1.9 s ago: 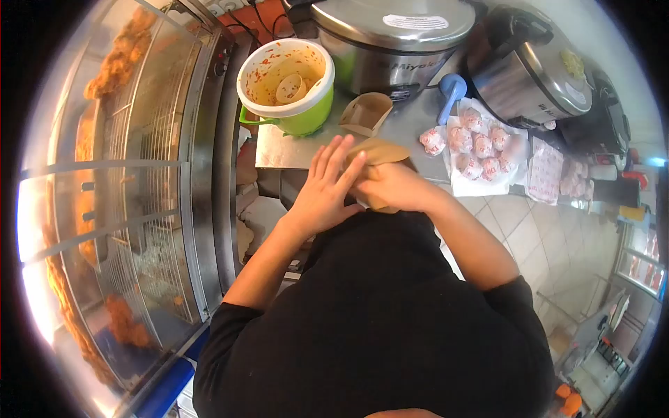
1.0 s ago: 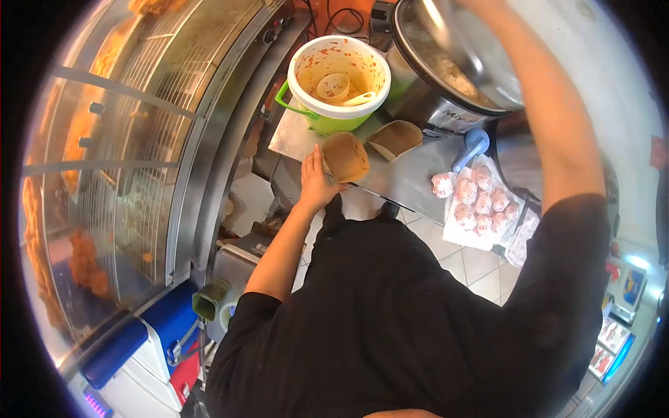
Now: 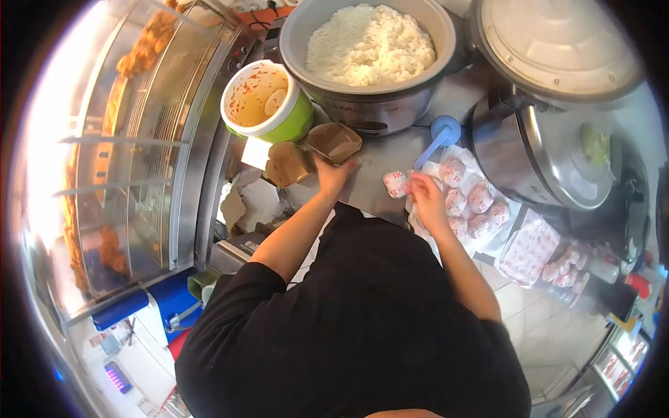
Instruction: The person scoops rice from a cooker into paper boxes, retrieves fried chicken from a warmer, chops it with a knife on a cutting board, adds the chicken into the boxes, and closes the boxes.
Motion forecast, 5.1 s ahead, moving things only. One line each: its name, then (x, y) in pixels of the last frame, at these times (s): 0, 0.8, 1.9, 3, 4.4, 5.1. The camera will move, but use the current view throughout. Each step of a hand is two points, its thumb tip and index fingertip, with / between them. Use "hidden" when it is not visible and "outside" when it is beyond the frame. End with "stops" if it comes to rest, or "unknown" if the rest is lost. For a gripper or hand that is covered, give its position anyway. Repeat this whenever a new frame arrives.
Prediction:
brown paper box: (334, 143) (328, 165) (326, 154) (325, 177) (342, 166) (342, 166)
blue rice scoop: (442, 135) (442, 135) (457, 54) (400, 55) (400, 55) (386, 6)
left hand: (355, 162)/(316, 146) (326, 192)/(304, 145) (308, 176)/(308, 147) (313, 207)/(293, 141) (284, 153)/(284, 141) (290, 151)/(297, 136)
right hand: (412, 185)/(409, 178) (350, 179)/(358, 162) (450, 78)/(475, 55) (389, 145)/(346, 151) (400, 157)/(395, 157) (407, 10)/outside

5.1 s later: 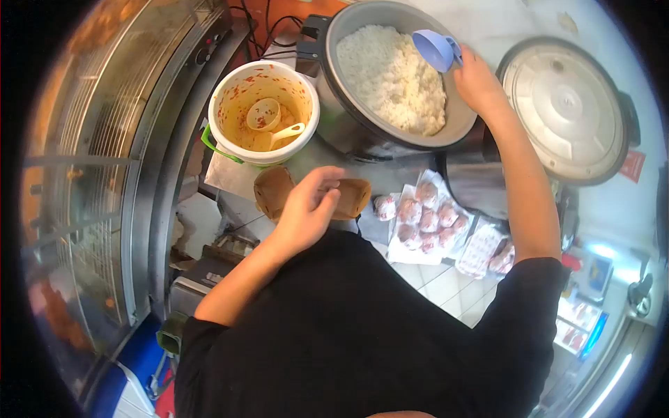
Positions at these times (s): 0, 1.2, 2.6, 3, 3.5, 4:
blue rice scoop: (437, 50) (358, 73) (456, 172) (439, 37) (394, 49) (355, 82)
left hand: (334, 192)/(340, 174) (362, 163)/(348, 118) (328, 204)/(326, 194) (348, 211)/(346, 196) (326, 184)/(324, 162) (368, 157)/(352, 124)
right hand: (460, 67)/(463, 41) (376, 80)/(369, 81) (474, 206)/(464, 207) (461, 76)/(460, 44) (421, 60)/(414, 55) (378, 88)/(368, 78)

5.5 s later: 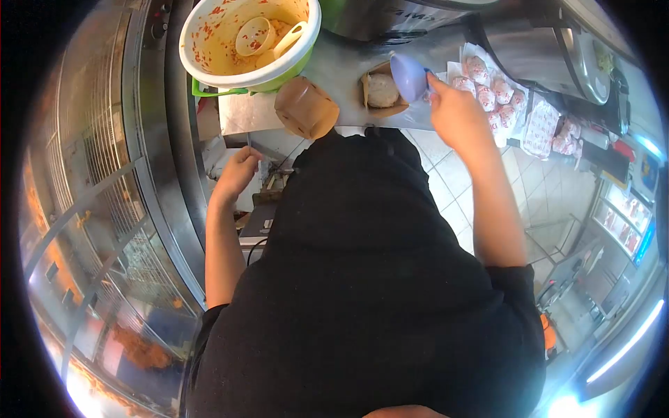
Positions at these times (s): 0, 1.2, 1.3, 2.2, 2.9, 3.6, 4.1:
blue rice scoop: (411, 78) hidden hidden outside outside outside outside
left hand: (256, 158)/(263, 159) (374, 75)/(356, 36) (404, 50)/(368, 14) (418, 31)/(368, 6) (413, 35)/(370, 5) (409, 46)/(370, 4) (415, 45)/(369, 2)

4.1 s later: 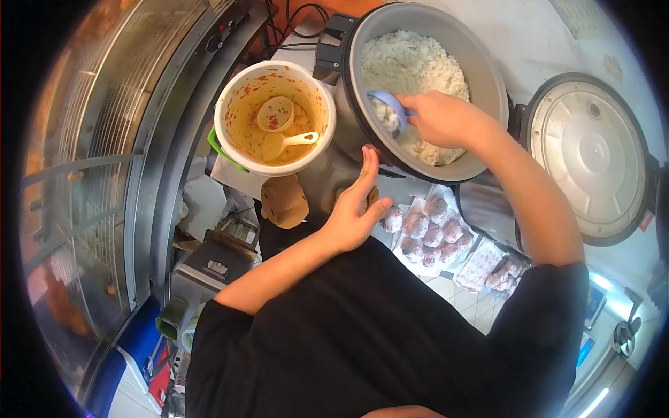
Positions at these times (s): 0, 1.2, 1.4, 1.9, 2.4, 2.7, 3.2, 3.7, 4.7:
brown paper box: (284, 201) (285, 199) (282, 200) (281, 196) (284, 197) (284, 197) (288, 199) (307, 203) (305, 201)
brown paper box: (368, 196) (368, 196) (368, 196) (368, 196) (368, 196) (368, 196) (368, 196) (359, 209) (360, 214)
rice cooker lid: (585, 159) (585, 159) (585, 159) (585, 159) (585, 159) (585, 159) (585, 159) (579, 153) (441, 107)
blue rice scoop: (388, 113) (396, 187) (316, 200) (297, 205) (342, 217) (462, 209) (443, 179) stops
left hand: (385, 203)/(371, 152) (263, 202)/(256, 206) (273, 207)/(265, 208) (269, 201)/(269, 207) (256, 204)/(261, 213) (251, 218)/(250, 221) (337, 212)/(301, 186) (342, 216)/(333, 198) (340, 213)/(329, 217)
right hand: (414, 121)/(397, 108) (393, 226)/(391, 223) (320, 231)/(321, 211) (308, 227)/(312, 203) (358, 248)/(359, 229) (459, 231)/(459, 227) (542, 225)/(540, 219) (573, 153)/(573, 153) (355, 17)/(377, 11)

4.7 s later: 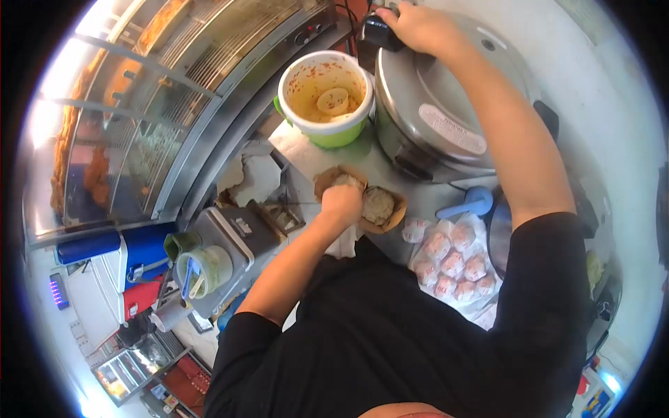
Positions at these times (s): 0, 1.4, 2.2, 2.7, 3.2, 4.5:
brown paper box: (337, 183) (304, 408) (274, 409) (199, 388) (154, 338) (110, 176)
brown paper box: (382, 208) (292, 391) (266, 399) (192, 381) (152, 331) (113, 181)
left hand: (362, 198)/(352, 201) (292, 403)/(299, 401) (262, 403)/(270, 404) (189, 376)/(195, 379) (147, 329)/(150, 331) (109, 178)/(111, 178)
right hand: (381, 16)/(407, 18) (295, 270)/(299, 268) (239, 328)/(242, 323) (191, 322)/(193, 319) (196, 299)/(199, 295) (148, 245)/(150, 247)

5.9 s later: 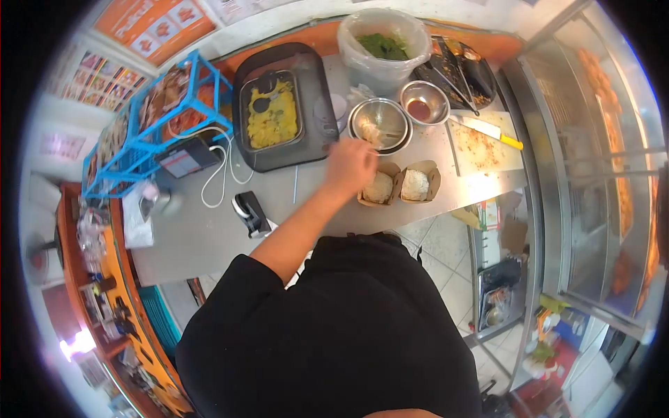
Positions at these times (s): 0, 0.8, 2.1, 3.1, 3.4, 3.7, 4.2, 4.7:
steel bowl with pale food residue: (378, 123) (378, 123) (378, 123) (425, 102) (436, 95) (431, 99) (474, 138) (447, 148)
steel bowl with red sauce: (424, 103) (424, 103) (423, 103) (408, 107) (408, 107) (408, 107) (408, 107) (438, 103)
empty steel bowl: (387, 150) (387, 150) (387, 150) (387, 150) (379, 138) (382, 136) (375, 132) (375, 132)
left hand: (377, 160)/(370, 154) (314, 155)/(319, 140) (343, 113)/(339, 96) (349, 125)/(337, 126) (349, 140)/(339, 144) (353, 138)/(347, 142) (413, 134)/(407, 140) (426, 120)/(425, 119)
right hand: (445, 304)/(441, 306) (445, 191)/(441, 186) (417, 138)/(426, 139) (448, 113)/(443, 117) (453, 111)/(451, 115) (447, 115)/(448, 120) (487, 157)/(484, 162) (462, 163)/(460, 169)

